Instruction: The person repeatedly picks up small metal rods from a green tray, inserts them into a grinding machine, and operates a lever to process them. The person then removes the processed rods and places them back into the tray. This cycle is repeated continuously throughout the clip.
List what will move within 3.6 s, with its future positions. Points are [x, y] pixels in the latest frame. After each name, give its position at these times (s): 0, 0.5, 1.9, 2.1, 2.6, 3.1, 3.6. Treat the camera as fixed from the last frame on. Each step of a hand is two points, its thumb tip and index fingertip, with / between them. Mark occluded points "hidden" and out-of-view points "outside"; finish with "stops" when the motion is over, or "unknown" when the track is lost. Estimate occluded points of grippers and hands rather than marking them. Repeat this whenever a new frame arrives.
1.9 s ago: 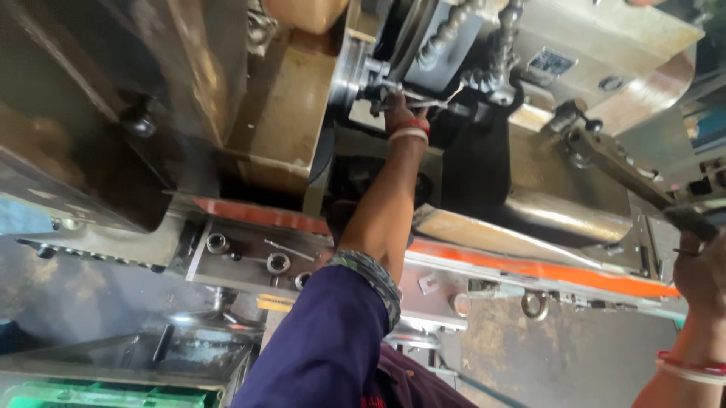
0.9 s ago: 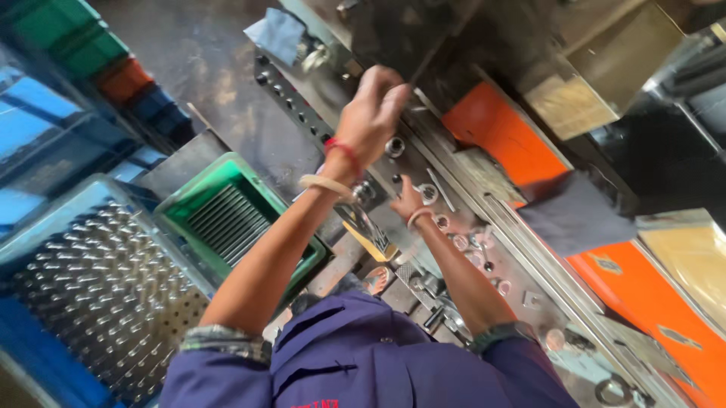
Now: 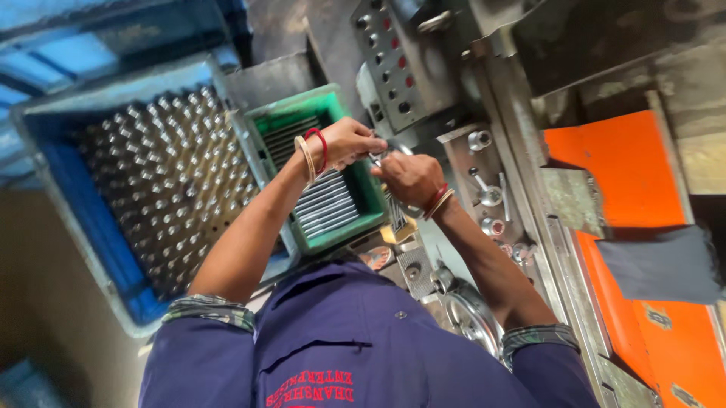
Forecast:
thin steel rod: [361, 150] [206, 148] hidden hidden hidden hidden hidden
thin steel rod: hidden [319, 191] [350, 189] [362, 196] [347, 192] [353, 208] [301, 181]
small metal drive clamp: [375, 153] [222, 128] [331, 160] [356, 153] [361, 192] [369, 206] [302, 167]
small hex key: [377, 162] [335, 184] hidden [375, 221] [388, 226] [375, 244] [437, 289]
left hand: [381, 133]/[372, 147] [237, 123]/[242, 139] [329, 143]/[337, 154] [352, 144]/[357, 146] [386, 189]/[380, 201] [393, 210]/[379, 225] [308, 148]/[309, 156]
right hand: [377, 164]/[388, 168] [338, 187]/[339, 187] [368, 213]/[376, 217] [361, 237]/[377, 227] [388, 245]/[393, 234] [379, 253]/[383, 277] [436, 298]/[429, 316]

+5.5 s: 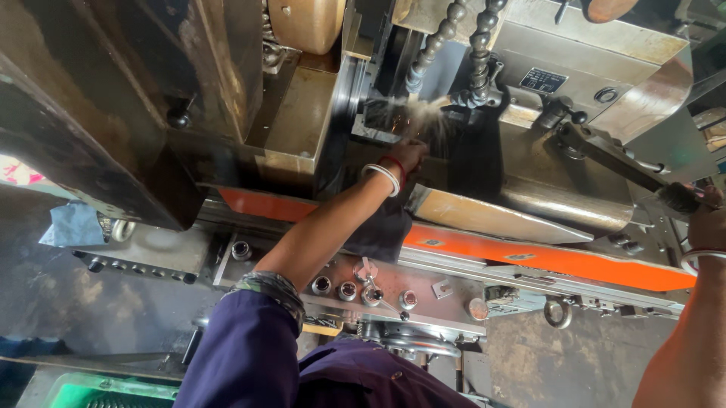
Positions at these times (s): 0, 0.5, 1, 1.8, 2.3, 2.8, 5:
thin steel rod: hidden hidden hidden hidden [420, 109] [423, 110] [421, 140]
small metal drive clamp: hidden hidden hidden hidden hidden [393, 105] [398, 124]
left hand: [435, 137]/[435, 138] [438, 143]/[437, 142] [437, 146]/[437, 144] [428, 140]/[425, 139] [431, 110]/[433, 123] [418, 84]/[422, 97] [406, 107]/[414, 111]

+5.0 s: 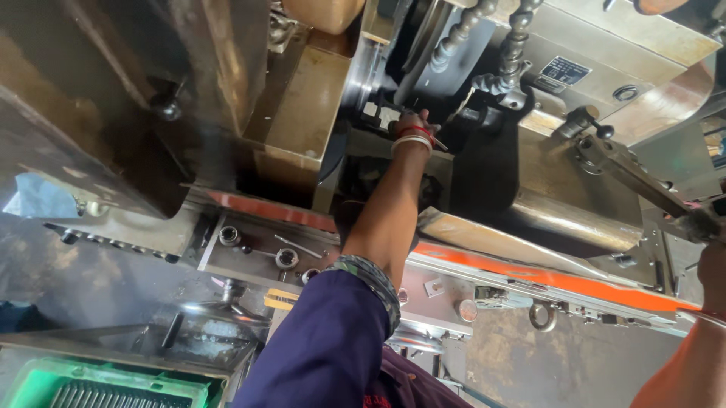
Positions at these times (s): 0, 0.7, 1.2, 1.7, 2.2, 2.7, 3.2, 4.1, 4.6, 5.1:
thin steel rod: [429, 135] [433, 111] [416, 117] [333, 153] [107, 315] [68, 363] outside outside hidden hidden
small metal drive clamp: [406, 116] [395, 110] [398, 109] [338, 140] [115, 311] [79, 357] outside outside outside outside
small hex key: hidden hidden hidden hidden [205, 299] [110, 344] [75, 407] outside outside outside
left hand: [417, 98]/[425, 103] [406, 78]/[404, 75] [407, 78]/[412, 74] [363, 166]/[347, 158] [111, 289]/[126, 299] [74, 335]/[92, 346] [7, 399]/outside outside outside outside/[75, 399]

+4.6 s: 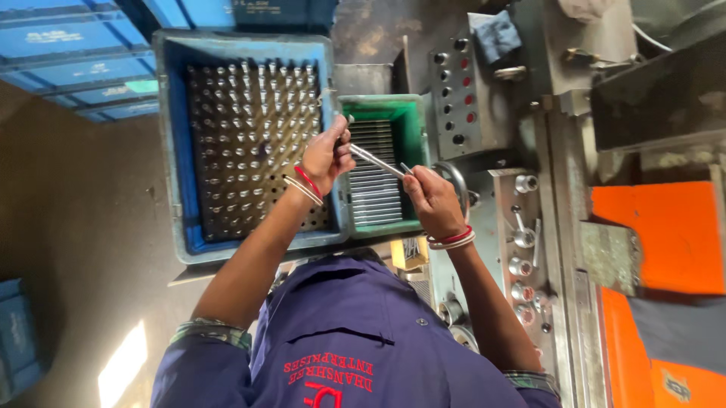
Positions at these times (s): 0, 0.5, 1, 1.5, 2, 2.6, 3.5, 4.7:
thin steel rod: [375, 161] [446, 184] [456, 170] [400, 211] [427, 183] [352, 197] outside hidden
small metal drive clamp: [345, 127] [427, 160] [457, 170] [449, 182] [447, 180] [368, 173] outside hidden
small hex key: [406, 169] [476, 196] [483, 208] [470, 204] [453, 212] [445, 351] hidden hidden
left hand: [344, 118]/[347, 140] [428, 142]/[437, 153] [485, 167]/[472, 166] [466, 174]/[452, 190] [474, 185]/[458, 197] [381, 158]/[383, 160] outside outside
right hand: [407, 177]/[412, 187] [467, 209]/[474, 207] [488, 223]/[481, 229] [474, 219]/[477, 208] [444, 225]/[458, 250] [442, 356]/[439, 360] outside outside

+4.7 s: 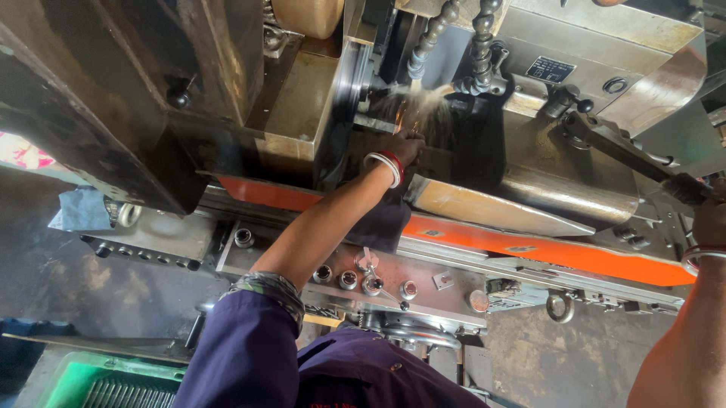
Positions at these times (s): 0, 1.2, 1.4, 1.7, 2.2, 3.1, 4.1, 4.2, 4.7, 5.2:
thin steel rod: hidden hidden hidden [424, 151] [430, 140] [427, 134] [415, 101] [417, 97] [421, 92] [421, 92]
small metal drive clamp: hidden hidden hidden [388, 90] [401, 95] [397, 93] [388, 106] [388, 108] [393, 106] [407, 91]
left hand: [433, 135]/[432, 131] [435, 113]/[431, 112] [442, 95]/[442, 102] [426, 79]/[430, 93] [420, 72]/[426, 86] [403, 67]/[420, 76] [396, 80]/[402, 84] [394, 81]/[399, 82] [396, 80]/[402, 77] [440, 94]/[440, 89]
right hand: [705, 174]/[705, 177] [717, 170]/[708, 178] [722, 171]/[711, 183] outside/[715, 196] outside/[722, 226] outside/[724, 214] [710, 191]/[709, 214] [710, 194]/[710, 216] [712, 214]/outside [336, 277]/[332, 260]

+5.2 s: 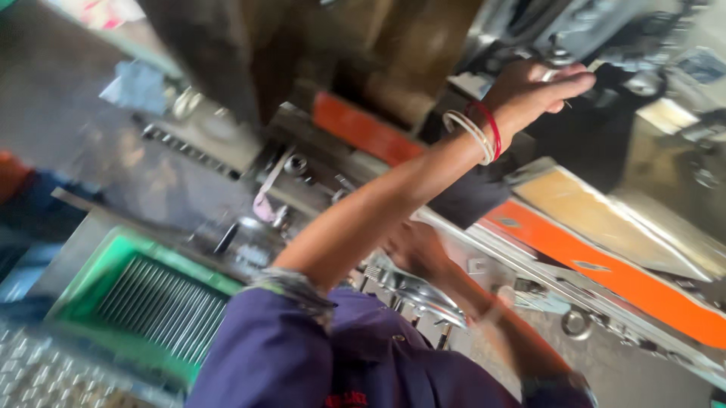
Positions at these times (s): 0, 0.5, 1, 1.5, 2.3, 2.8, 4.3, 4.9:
thin steel rod: [550, 79] [200, 155] [171, 206] [166, 259] [114, 385] hidden hidden hidden
thin steel rod: hidden hidden hidden hidden [184, 310] [107, 360] [139, 347] [123, 317]
small metal drive clamp: [555, 63] [211, 151] [187, 200] [178, 247] [115, 319] [70, 371] [155, 332] [125, 297]
small hex key: hidden hidden [207, 198] hidden hidden [118, 346] [173, 358] [301, 319]
left hand: [591, 78]/[584, 70] [214, 135]/[215, 140] [179, 179]/[189, 198] [178, 245]/[178, 262] [115, 376]/[125, 373] [52, 373]/[84, 378] [164, 323]/[178, 338] [104, 294]/[116, 292]
right hand: [386, 237]/[386, 219] [279, 217]/[281, 201] [218, 191]/[226, 212] [190, 273]/[193, 274] [186, 302]/[176, 305] [132, 359]/[133, 343] [186, 370]/[206, 369] [310, 326]/[320, 338]

